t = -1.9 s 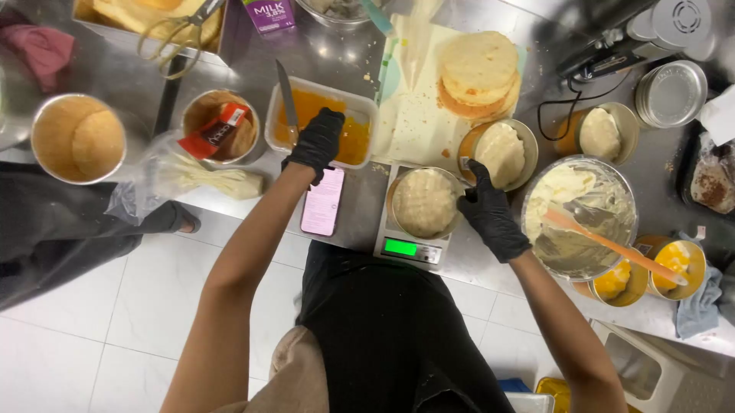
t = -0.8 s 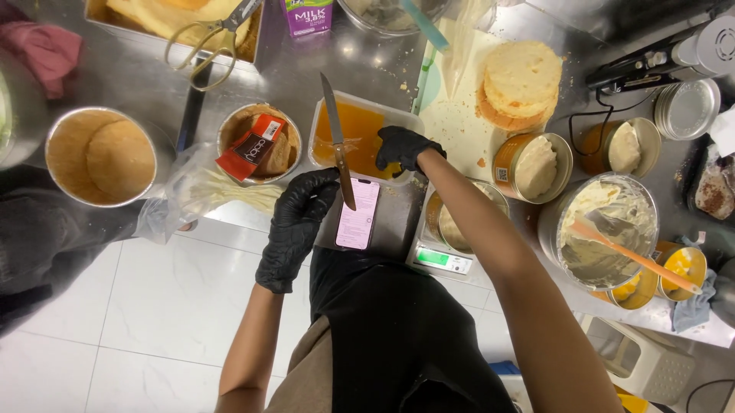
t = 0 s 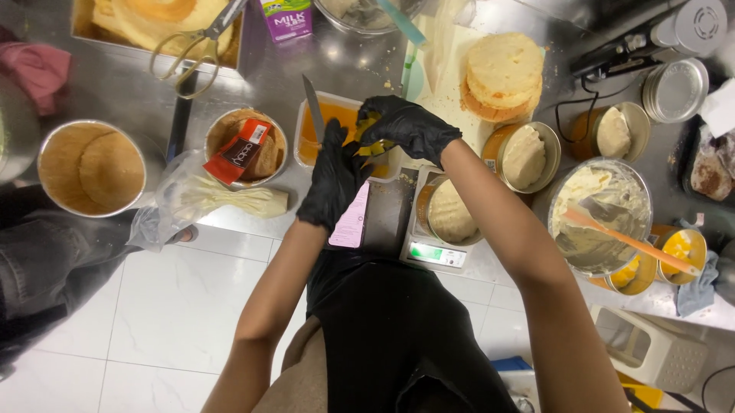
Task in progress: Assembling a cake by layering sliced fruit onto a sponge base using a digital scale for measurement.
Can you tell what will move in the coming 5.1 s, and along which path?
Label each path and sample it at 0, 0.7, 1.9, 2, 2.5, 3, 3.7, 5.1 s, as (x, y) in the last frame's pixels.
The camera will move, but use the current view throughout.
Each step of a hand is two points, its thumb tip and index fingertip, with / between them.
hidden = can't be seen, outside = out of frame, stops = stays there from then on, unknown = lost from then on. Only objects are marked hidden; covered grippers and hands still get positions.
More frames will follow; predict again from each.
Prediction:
handful of orange jelly cubes: (370, 138) (463, 205) (450, 223) (451, 225) (447, 228) (435, 218) (455, 229) (446, 227)
left hand: (329, 126)/(350, 126) (464, 170)/(484, 174) (463, 200)/(472, 199) (464, 204)/(472, 204) (456, 213)/(463, 210) (445, 205)/(451, 193) (462, 217)/(467, 211) (458, 209)/(469, 203)
right hand: (366, 140)/(360, 123) (479, 209)/(477, 175) (461, 267)/(479, 267) (472, 271)/(488, 264) (469, 223)/(471, 210) (489, 214)/(494, 192) (483, 226)/(489, 206) (491, 229)/(496, 204)

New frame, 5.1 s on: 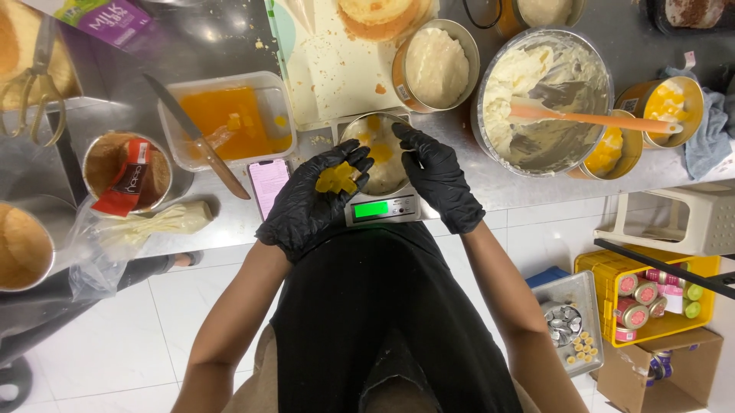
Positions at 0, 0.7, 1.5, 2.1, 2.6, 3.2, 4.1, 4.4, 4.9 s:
handful of orange jelly cubes: (338, 179) (359, 179) (365, 175) (340, 157) (356, 171) (351, 173) (356, 161) (360, 159) (362, 154)
left hand: (335, 156)/(355, 143) (360, 160)/(372, 146) (362, 160)/(369, 139) (341, 143)/(343, 125) (359, 161)/(363, 140) (358, 171)/(365, 145) (344, 139)/(356, 123) (347, 144)/(350, 125) (329, 136)/(331, 114)
right hand: (403, 158)/(394, 129) (395, 170)/(394, 150) (386, 193)/(382, 160) (395, 162)/(391, 138) (385, 174)/(384, 154) (369, 170)/(363, 154) (364, 179)/(360, 143) (370, 163)/(371, 147) (369, 162)/(366, 147)

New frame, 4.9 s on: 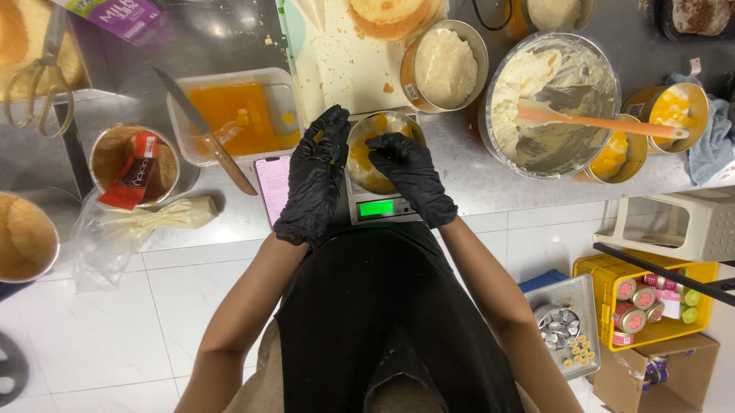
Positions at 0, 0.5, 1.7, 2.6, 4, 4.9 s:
handful of orange jelly cubes: (365, 154) (339, 162) (392, 156) stops
left hand: (333, 135)/(336, 113) (331, 139)/(351, 123) (346, 157)/(356, 129) (354, 150)/(354, 119) (387, 162)/(394, 110) (399, 179)/(401, 136)
right hand: (373, 161)/(370, 146) (385, 170)/(377, 146) (410, 177)/(394, 157) (406, 147)/(401, 122) (431, 155)/(428, 140) (426, 175)/(415, 168)

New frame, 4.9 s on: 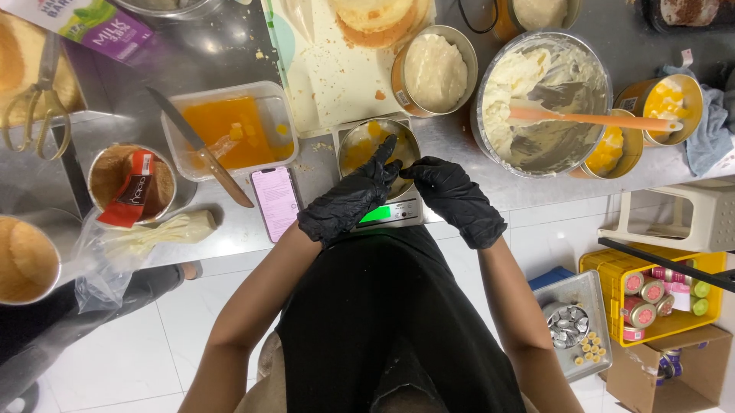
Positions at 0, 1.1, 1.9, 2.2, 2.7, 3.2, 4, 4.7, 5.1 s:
gold cake tin with cream layer: (378, 156) (378, 156) (378, 156) (378, 156) (378, 156) (407, 173) (641, 193) (636, 122) (636, 122)
gold cake tin with cream layer: (434, 72) (434, 72) (434, 72) (434, 72) (434, 72) (434, 72) (434, 72) (406, 74) (369, 155)
handful of orange jelly cubes: (367, 149) (367, 149) (367, 149) (367, 149) (367, 149) (428, 172) (651, 192) (636, 123) (636, 123)
left hand: (390, 183)/(391, 140) (365, 143)/(373, 125) (351, 135)/(354, 115) (319, 126)/(325, 110) (319, 134)/(326, 120) (306, 127)/(313, 118) (379, 130)/(385, 115) (364, 94)/(359, 102) (335, 171)/(328, 177)
right hand: (417, 178)/(405, 171) (405, 156)/(398, 141) (429, 146)/(424, 135) (436, 144)/(434, 136) (420, 180)/(427, 193) (429, 194)/(428, 190) (636, 214)/(609, 225) (547, 210)/(534, 211) (440, 186)/(430, 172)

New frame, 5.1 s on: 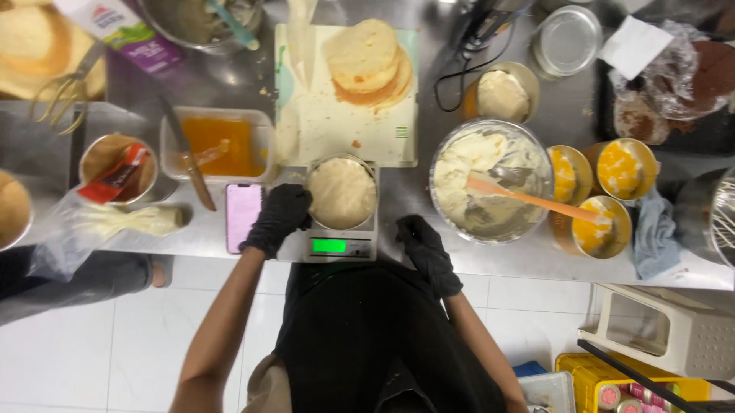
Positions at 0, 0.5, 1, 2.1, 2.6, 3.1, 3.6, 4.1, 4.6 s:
gold cake tin with cream layer: (341, 193) (321, 188) stops
knife with wooden handle: (201, 151) (201, 151) (201, 151) (261, 169) (263, 171) (271, 170) (271, 180) (287, 166) (310, 165)
orange jelly slab: (220, 142) (220, 142) (220, 142) (220, 142) (220, 142) (220, 142) (220, 142) (220, 142) (235, 163)
left hand: (311, 202)/(304, 206) (238, 153)/(221, 126) (257, 145)/(251, 123) (237, 165)/(227, 126) (239, 167)/(232, 126) (238, 167)/(239, 131) (250, 170)/(248, 129) (237, 158)/(246, 130) (255, 161)/(269, 154)
right hand: (405, 238)/(399, 223) (385, 215)/(393, 193) (343, 222)/(346, 198) (239, 190)/(242, 157) (237, 198)/(251, 160) (251, 184)/(249, 160) (249, 187)/(254, 189) (262, 149)/(274, 152) (304, 157)/(312, 168)

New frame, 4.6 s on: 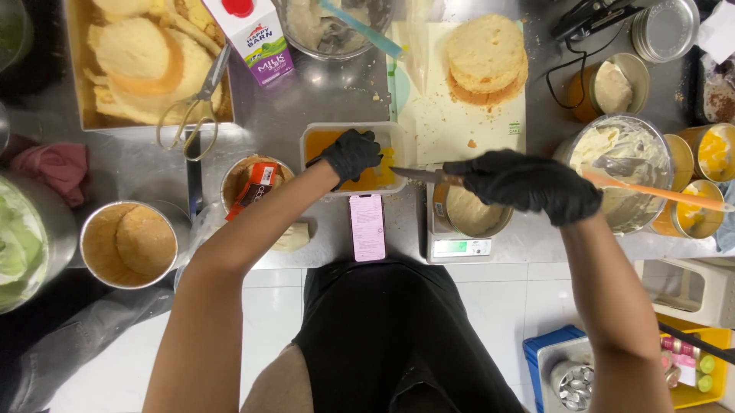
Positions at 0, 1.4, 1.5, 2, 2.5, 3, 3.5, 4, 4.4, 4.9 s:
knife with wooden handle: (439, 177) (456, 260) (457, 256) (425, 196) (377, 187) (370, 185) (374, 191) (375, 197) (374, 198) (381, 193)
orange jelly slab: (363, 177) (355, 181) (355, 179) (351, 191) (313, 207) (314, 211) (323, 215) (329, 209) (329, 205) (319, 215)
left hand: (357, 169)/(370, 161) (352, 182)/(375, 168) (358, 181)/(377, 162) (359, 159)/(357, 175) (334, 162)/(338, 150) (333, 167)/(326, 153) (341, 175)/(350, 180) (339, 176)/(349, 165) stops
right hand: (473, 179)/(469, 186) (504, 283)/(484, 264) (502, 281)/(481, 262) (425, 233)/(421, 210) (394, 215)/(388, 187) (387, 210)/(380, 179) (386, 212)/(381, 190) (396, 232)/(389, 202) (394, 225)/(387, 199) (397, 213)/(390, 197)

